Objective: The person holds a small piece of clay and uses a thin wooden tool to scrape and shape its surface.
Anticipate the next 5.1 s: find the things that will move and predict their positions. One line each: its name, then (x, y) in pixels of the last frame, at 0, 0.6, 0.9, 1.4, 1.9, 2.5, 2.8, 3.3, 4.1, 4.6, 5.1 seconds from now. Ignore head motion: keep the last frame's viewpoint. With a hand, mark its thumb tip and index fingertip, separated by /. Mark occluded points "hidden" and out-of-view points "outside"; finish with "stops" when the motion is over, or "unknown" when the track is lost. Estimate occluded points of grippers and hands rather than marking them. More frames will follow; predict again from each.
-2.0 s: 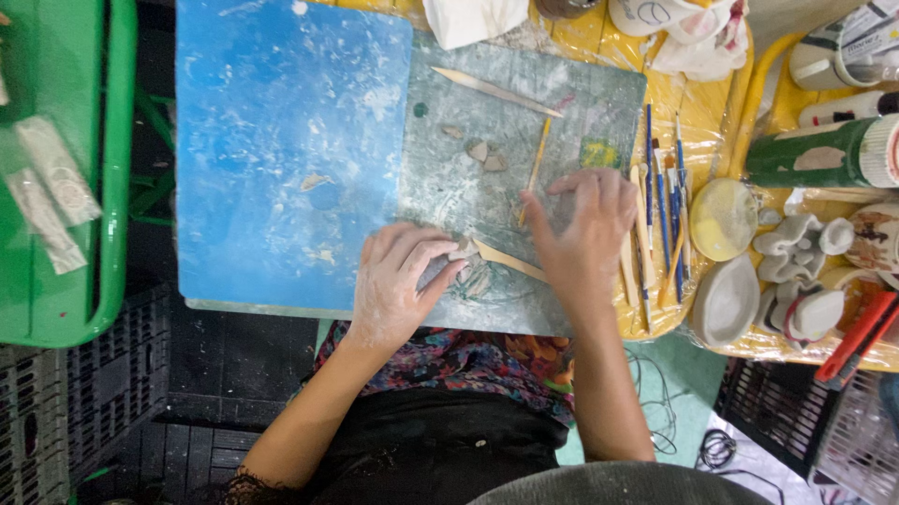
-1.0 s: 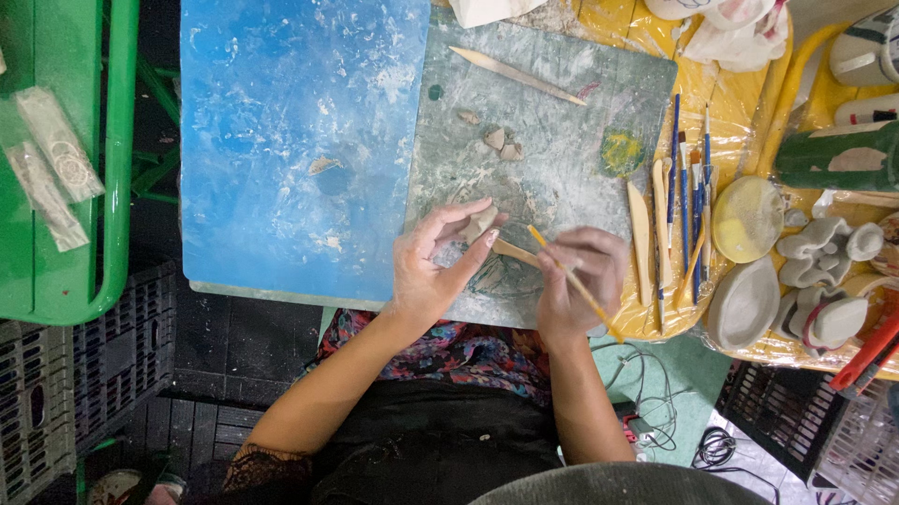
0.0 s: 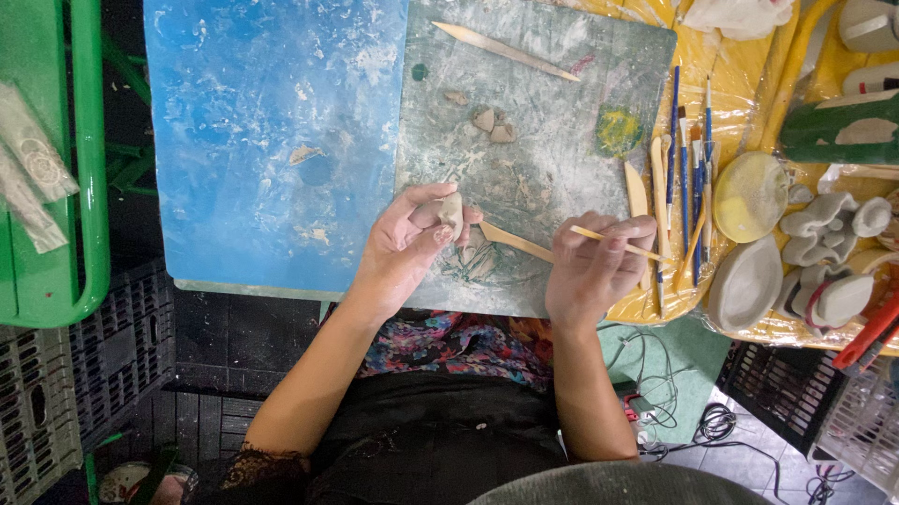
small grey clay piece: (449, 215) (459, 215) (456, 221) (451, 220) (447, 215) (449, 216) (450, 214) (452, 225) (460, 230) stops
thin yellow-tipped wooden tool: (618, 244) (590, 240) (591, 218) (548, 282) (521, 293) (516, 301) (529, 301) (553, 274) (518, 281) (502, 286) (517, 296)
left hand: (447, 234)/(456, 189) (442, 221)/(455, 190) (446, 232)/(452, 189) (436, 228)/(451, 187) (431, 220)/(449, 182) (431, 220)/(453, 183) (434, 217)/(455, 181) (438, 229)/(456, 191) (448, 227)/(472, 194) (447, 229)/(471, 197) (451, 235)/(472, 198)
right hand: (618, 232)/(609, 237) (549, 238)/(570, 233) (568, 236)/(608, 212) (547, 282)/(539, 273) (514, 288)/(526, 286) (510, 293)/(524, 294) (530, 295)/(538, 296) (567, 274)/(567, 271) (514, 274)/(529, 276) (496, 287)/(505, 281) (515, 302)/(533, 292)

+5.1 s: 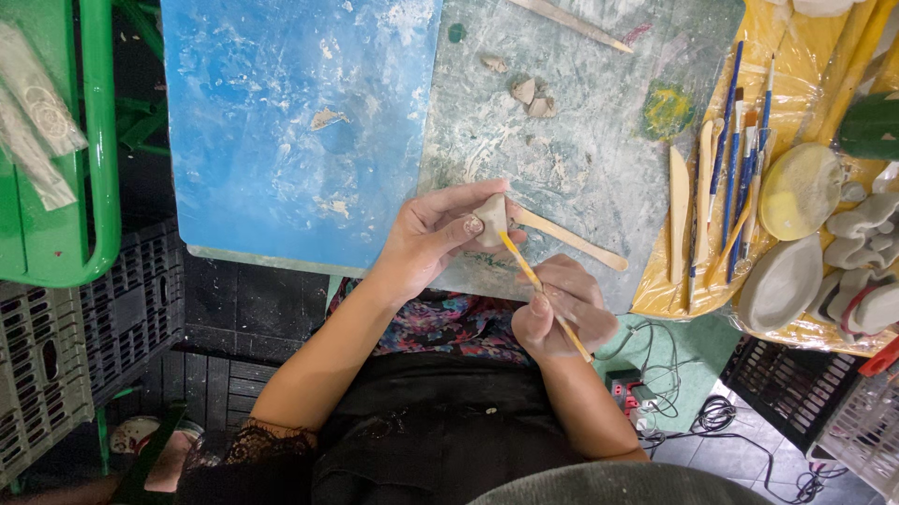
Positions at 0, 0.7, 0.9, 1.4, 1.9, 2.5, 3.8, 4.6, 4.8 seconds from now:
thin yellow-tipped wooden tool: (545, 295) (545, 296) (544, 289) (558, 290) (561, 264) (578, 271) (557, 269) (543, 269) (559, 277)
left hand: (479, 223)/(503, 183) (477, 224)/(502, 186) (478, 224)/(502, 184) (476, 225)/(497, 185) (476, 234)/(497, 194) (476, 227)/(497, 190) (468, 230)/(490, 194) (464, 225)/(488, 194) (465, 226)/(489, 179)
right hand: (542, 301)/(561, 290) (541, 298)/(548, 287) (544, 294)/(563, 287) (565, 285)/(576, 285) (562, 262)/(578, 256) (577, 270)/(598, 267) (552, 266)/(578, 262) (539, 267)/(564, 262) (563, 278)/(580, 266)

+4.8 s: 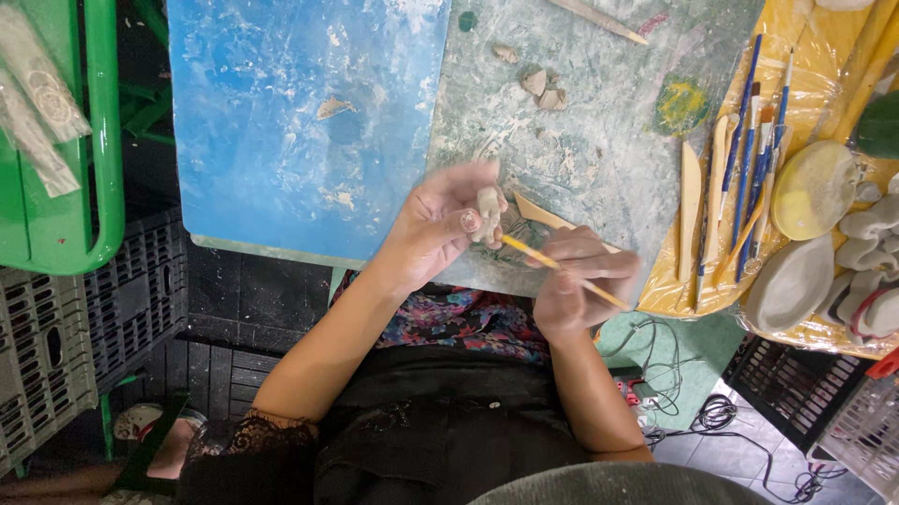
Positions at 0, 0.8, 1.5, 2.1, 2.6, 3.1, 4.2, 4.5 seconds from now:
small grey clay piece: (487, 213) (473, 227) (481, 230) (481, 234) stops
thin yellow-tipped wooden tool: (565, 272) (565, 274) (594, 269) (559, 279) (553, 275) (575, 285) (554, 277) (564, 277)
left hand: (470, 219)/(495, 171) (473, 244)/(461, 203) (479, 246)/(468, 207) (482, 251)/(477, 213) (480, 251)/(474, 221) (480, 256)/(473, 221) (480, 257)/(474, 225) (475, 256)/(466, 220)
right hand: (569, 273)/(586, 261) (550, 256)/(570, 260) (593, 256)/(604, 257) (545, 267)/(569, 263) (537, 262)/(560, 261) (563, 274)/(590, 268) (543, 268)/(564, 263) (557, 268)/(575, 259)

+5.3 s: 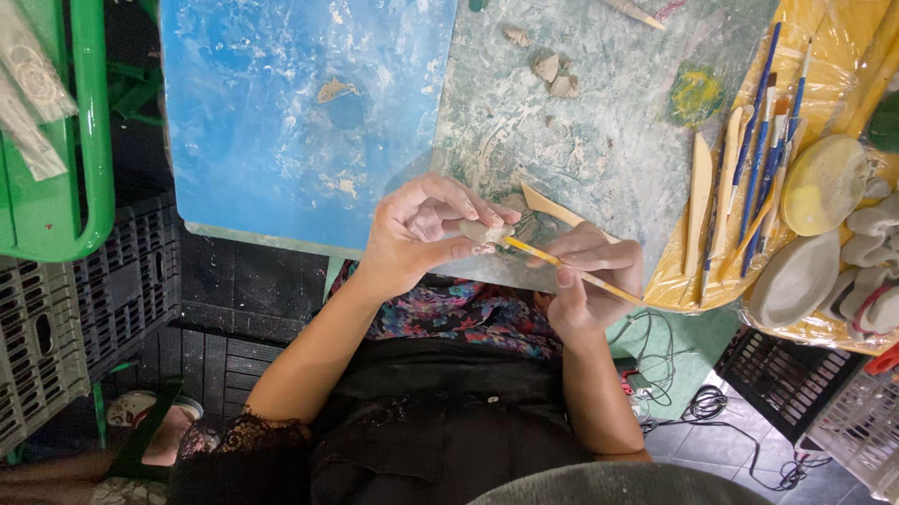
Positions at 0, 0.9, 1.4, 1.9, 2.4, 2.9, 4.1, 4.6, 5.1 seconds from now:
small grey clay piece: (480, 231) (478, 230) (473, 227) (475, 227) (478, 227) (485, 215) (503, 232) (505, 240) (501, 241)
thin yellow-tipped wooden tool: (573, 271) (578, 265) (566, 262) (562, 273) (578, 281) (557, 278) (601, 277) (560, 312) (527, 307)
left hand: (477, 251)/(468, 216) (474, 247)/(460, 215) (472, 246)/(454, 209) (468, 248)/(454, 212) (472, 246)/(458, 212) (482, 237)/(486, 196) (500, 251)/(512, 212) (504, 253)/(512, 229) (497, 255)/(503, 227)
right hand: (562, 260)/(583, 254) (571, 258)/(590, 249) (563, 262)/(573, 252) (557, 265)/(571, 259) (575, 272)/(585, 266) (540, 257)/(565, 266) (606, 272)/(609, 277) (545, 290)/(561, 297) (514, 286)/(530, 294)

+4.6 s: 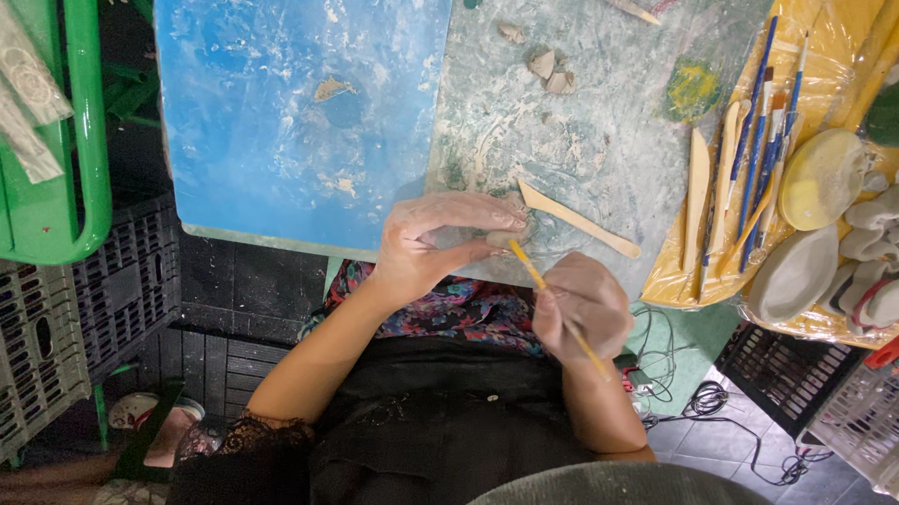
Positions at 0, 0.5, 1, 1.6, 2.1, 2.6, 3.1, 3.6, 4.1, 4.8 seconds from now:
thin yellow-tipped wooden tool: (559, 309) (526, 304) (534, 310) (535, 309) (540, 303) (535, 310) (535, 302) (542, 309) (525, 304) (534, 302)
right hand: (544, 287)/(560, 293) (513, 283)/(529, 291) (524, 292)/(547, 298) (523, 287)/(545, 293) (527, 284)/(553, 291) (520, 288)/(544, 294) (523, 281)/(551, 285) (532, 290)/(559, 297) (512, 285)/(536, 293) (523, 281)/(547, 289)

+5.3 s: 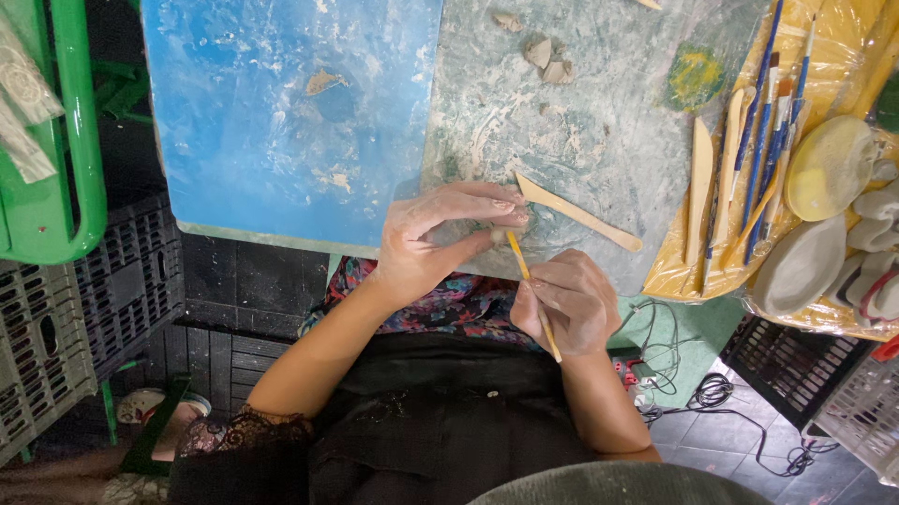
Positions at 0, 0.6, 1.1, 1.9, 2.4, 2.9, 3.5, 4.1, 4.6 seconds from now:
small grey clay piece: (503, 234) (506, 234) (507, 235) (458, 170) (461, 174) (460, 176) (464, 181) (467, 187) (472, 189)
thin yellow-tipped wooden tool: (534, 296) (541, 303) (554, 308) (550, 264) (544, 270) (542, 271) (532, 270) (560, 264) (563, 261)
left hand: (501, 239)/(506, 208) (502, 238)/(507, 211) (502, 238)/(511, 211) (441, 191)/(452, 133) (444, 185)/(465, 132) (439, 178)/(470, 133) (445, 179)/(479, 138) (439, 179)/(485, 146) (476, 213)/(489, 148)
right hand: (522, 275)/(549, 283) (532, 282)/(557, 288) (546, 291)/(571, 293) (533, 241)/(555, 251) (532, 245)/(549, 255) (531, 246)/(547, 255) (522, 252)/(543, 269) (558, 265)/(584, 253) (563, 262)/(591, 255)

